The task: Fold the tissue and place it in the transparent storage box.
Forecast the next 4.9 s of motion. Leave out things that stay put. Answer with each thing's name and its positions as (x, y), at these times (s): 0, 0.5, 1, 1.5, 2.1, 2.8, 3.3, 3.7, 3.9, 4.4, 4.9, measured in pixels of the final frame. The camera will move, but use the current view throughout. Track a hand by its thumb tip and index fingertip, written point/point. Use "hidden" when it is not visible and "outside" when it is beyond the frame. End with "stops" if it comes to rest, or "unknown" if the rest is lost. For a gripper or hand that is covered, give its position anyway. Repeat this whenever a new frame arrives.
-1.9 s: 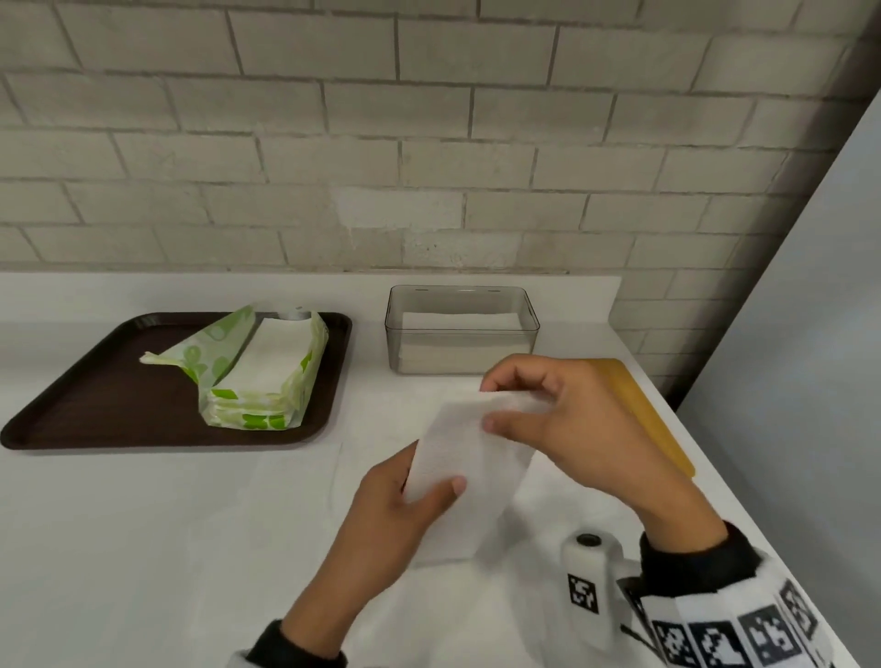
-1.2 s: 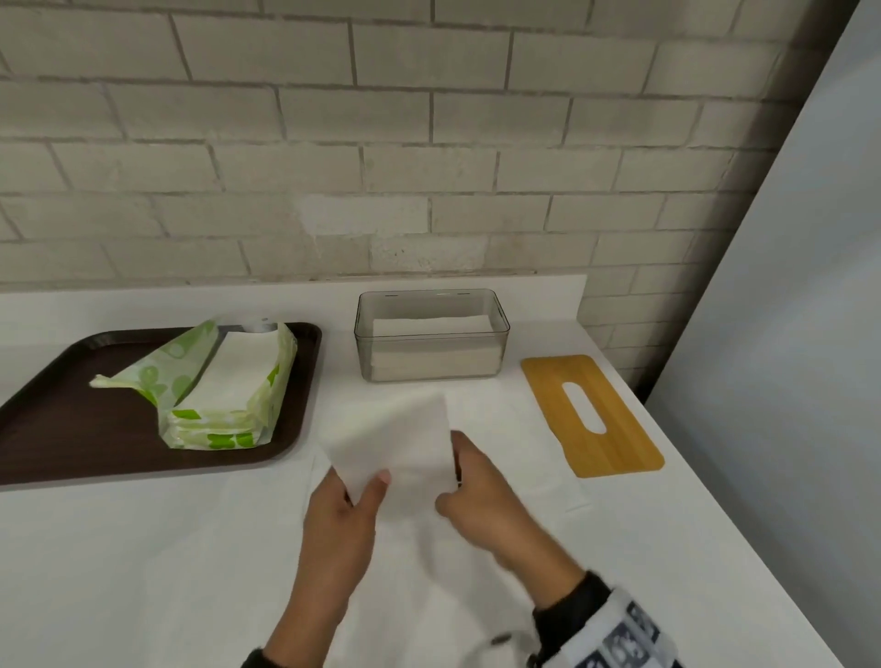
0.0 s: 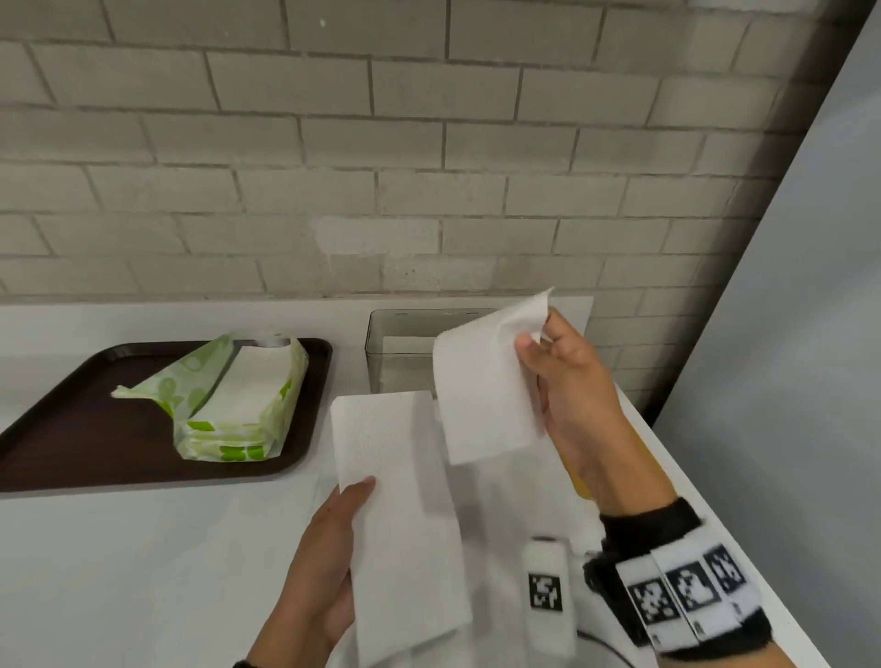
stack of white folded tissues: (401, 516) (414, 524) (419, 478) (420, 504) (420, 520) (438, 454) (436, 455) (543, 386) (577, 368) (464, 289) (422, 338)
stack of white folded tissues: hidden hidden hidden hidden hidden hidden hidden hidden hidden (364, 453) (298, 482)
white folded tissue: (489, 381) (428, 514) hidden hidden hidden hidden hidden hidden hidden hidden hidden
left hand: (378, 480)/(393, 469) (402, 481)/(402, 451) (420, 475)/(403, 440) (327, 510)/(328, 473) (348, 525)/(354, 498) (426, 455)/(420, 430) (405, 482)/(418, 443) (414, 569)/(376, 495) (378, 568)/(377, 502) (353, 455)/(347, 428) (308, 505)/(281, 484)
right hand: (516, 333)/(497, 316) (439, 476)/(445, 461) (412, 489)/(447, 444) (502, 495)/(504, 471) (482, 530)/(480, 499) (444, 475)/(451, 429) (449, 474)/(450, 446) (549, 400)/(553, 381) (580, 380)/(583, 359) (487, 281)/(474, 267) (448, 337)/(442, 331)

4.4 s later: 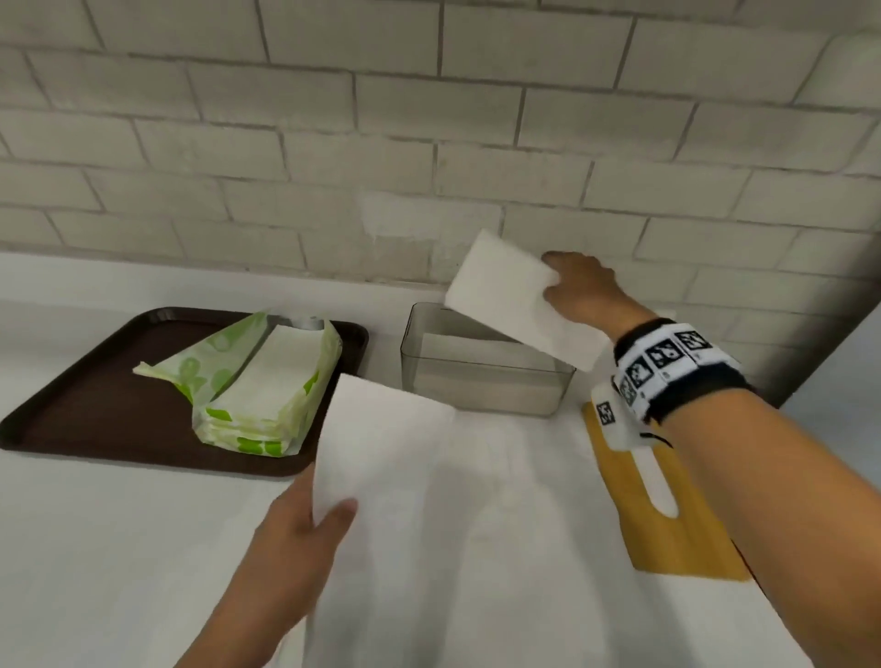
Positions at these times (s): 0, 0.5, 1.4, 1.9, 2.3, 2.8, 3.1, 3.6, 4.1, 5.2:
stack of white folded tissues: (523, 300) (463, 332) (472, 401) stops
stack of white folded tissues: (379, 489) (305, 502) (316, 553) (295, 546) (400, 548) (303, 605) (240, 611) (354, 589) (337, 631) (343, 592)
white folded tissue: hidden hidden (450, 524) (491, 394) (448, 566) hidden hidden hidden hidden hidden
left hand: (365, 490)/(364, 454) (310, 539)/(290, 496) (299, 561)/(306, 525) (277, 520)/(301, 495) (364, 489)/(400, 481) (291, 564)/(308, 537) (238, 571)/(255, 540) (327, 527)/(358, 516) (305, 580)/(321, 558) (287, 519)/(327, 517)
right hand: (552, 288)/(537, 269) (495, 343)/(490, 333) (450, 454)/(482, 428) (507, 364)/(499, 347) (464, 417)/(456, 431) (480, 571)/(484, 523) (481, 592)/(485, 544) (514, 425)/(512, 427) (428, 464)/(413, 459) (372, 453)/(386, 390)

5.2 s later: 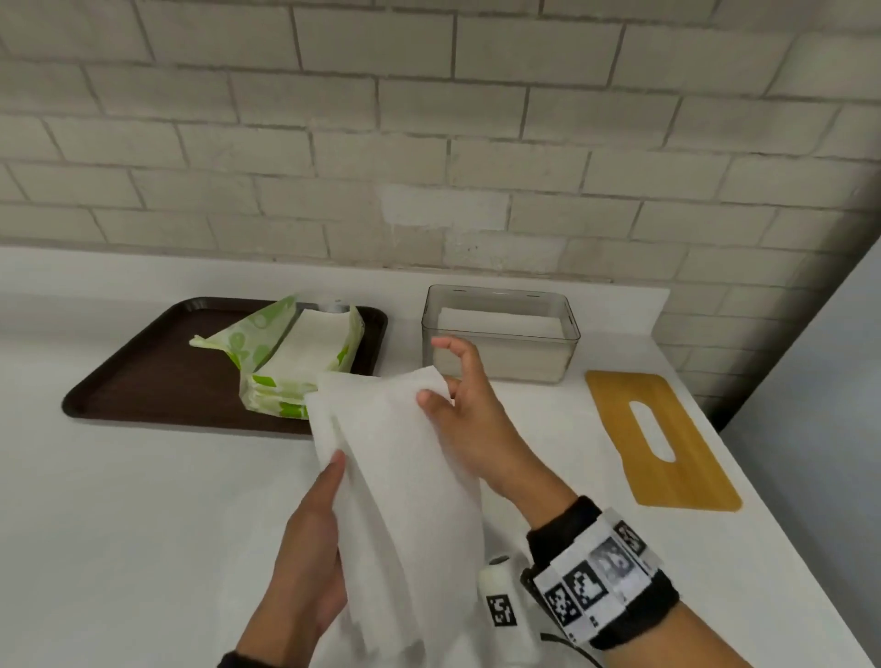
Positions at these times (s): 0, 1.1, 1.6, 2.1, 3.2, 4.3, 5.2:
stack of white folded tissues: (392, 510) (256, 555) (345, 492) (449, 457) (473, 498) (477, 441) (405, 459)
white folded tissue: hidden (432, 542) (425, 449) hidden hidden hidden hidden
left hand: (344, 447)/(373, 453) (230, 524)/(241, 500) (315, 428)/(342, 425) (431, 438)/(433, 415) (388, 499)/(404, 470) (447, 440)/(448, 406) (400, 449)/(396, 428)
right hand: (414, 390)/(425, 338) (427, 485)/(425, 453) (425, 370)/(440, 306) (466, 443)/(468, 406) (543, 510)/(543, 476) (493, 427)/(509, 398) (580, 469)/(582, 431)

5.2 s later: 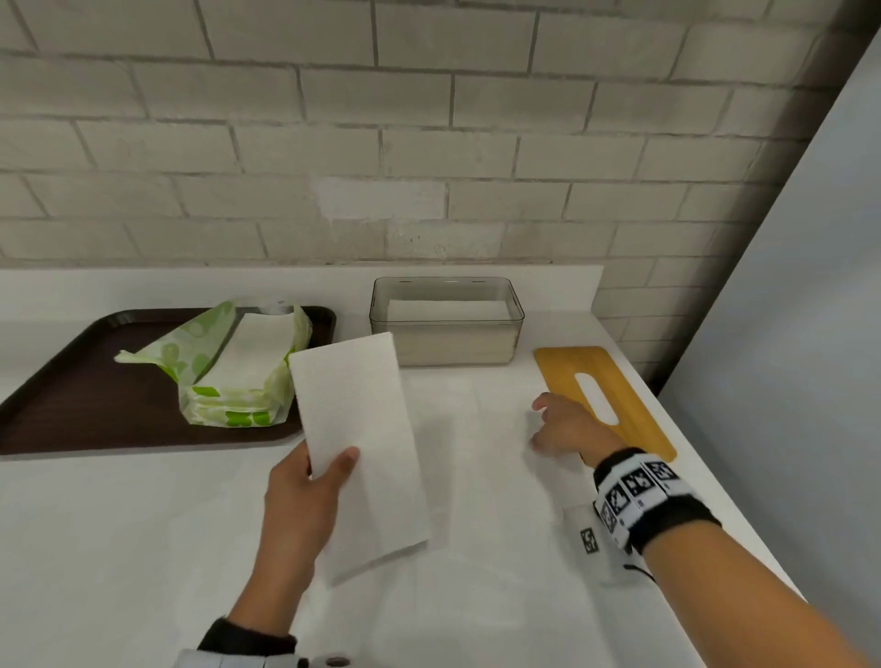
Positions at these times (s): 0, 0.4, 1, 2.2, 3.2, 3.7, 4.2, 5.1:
stack of white folded tissues: (361, 452) (349, 482) (410, 472) (321, 489) (413, 443) (431, 454) (427, 464) (435, 413)
white folded tissue: hidden (508, 486) (417, 471) hidden hidden hidden hidden hidden
left hand: (354, 443)/(349, 423) (338, 455)/(338, 438) (355, 423)/(391, 426) (288, 459)/(304, 438) (404, 417)/(394, 393) (342, 460)/(349, 430) (357, 469)/(356, 447) (414, 432)/(410, 396)
right hand: (533, 441)/(532, 406) (510, 414)/(520, 403) (436, 352)/(431, 348) (415, 329)/(396, 337) (425, 452)/(437, 407) (499, 445)/(499, 422) (487, 466)/(481, 437) (460, 420)/(464, 393)

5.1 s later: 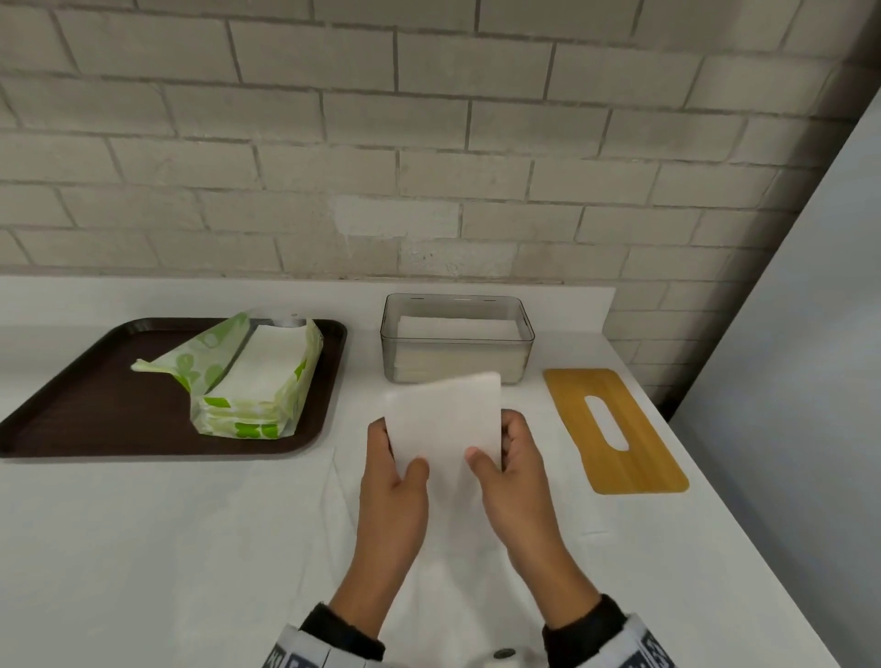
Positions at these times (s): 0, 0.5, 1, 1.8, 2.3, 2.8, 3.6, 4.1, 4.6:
stack of white folded tissues: (443, 434) (371, 476) (165, 595) (256, 503) (422, 471) (461, 435) (463, 459) (458, 491) (470, 453)
white folded tissue: hidden hidden (356, 550) (398, 369) (425, 462) hidden hidden hidden hidden
left hand: (422, 452)/(419, 416) (353, 446)/(348, 430) (145, 559)/(146, 543) (236, 458)/(247, 448) (389, 412)/(418, 399) (437, 429)/(439, 400) (378, 464)/(384, 441) (389, 491)/(394, 475) (466, 454)/(461, 430)
right hand: (468, 441)/(473, 415) (408, 434)/(390, 407) (309, 458)/(335, 423) (422, 317)/(424, 320) (462, 347)/(454, 356) (472, 426)/(478, 392) (528, 465)/(536, 441) (514, 490)/(518, 462) (497, 435)/(511, 382)

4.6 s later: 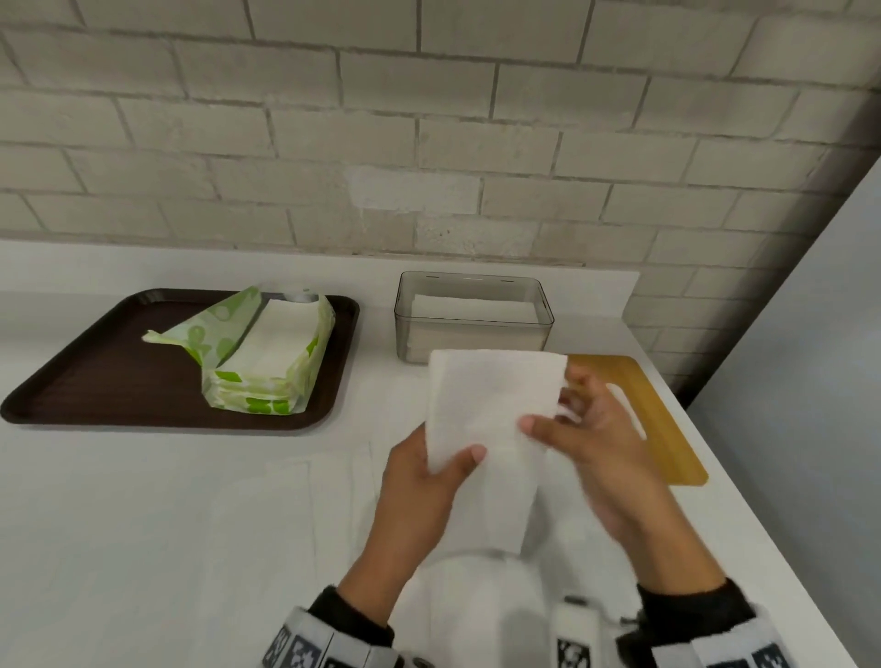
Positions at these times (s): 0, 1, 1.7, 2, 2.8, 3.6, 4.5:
stack of white folded tissues: (489, 441) (598, 377) (716, 384) (635, 257) (460, 261) (460, 271) (460, 271)
white folded tissue: hidden hidden (501, 516) (491, 453) (337, 437) (335, 499) (366, 483)
left hand: (483, 440)/(479, 416) (442, 431)/(462, 407) (488, 440)/(488, 418) (487, 420)/(484, 424) (293, 392)/(312, 439) (308, 474)/(311, 472) (330, 440)/(351, 419)
right hand: (517, 422)/(534, 368) (593, 375)/(598, 351) (700, 396)/(704, 365) (637, 279)/(636, 255) (477, 321)/(469, 309) (457, 420)/(459, 381) (528, 303)/(537, 307)

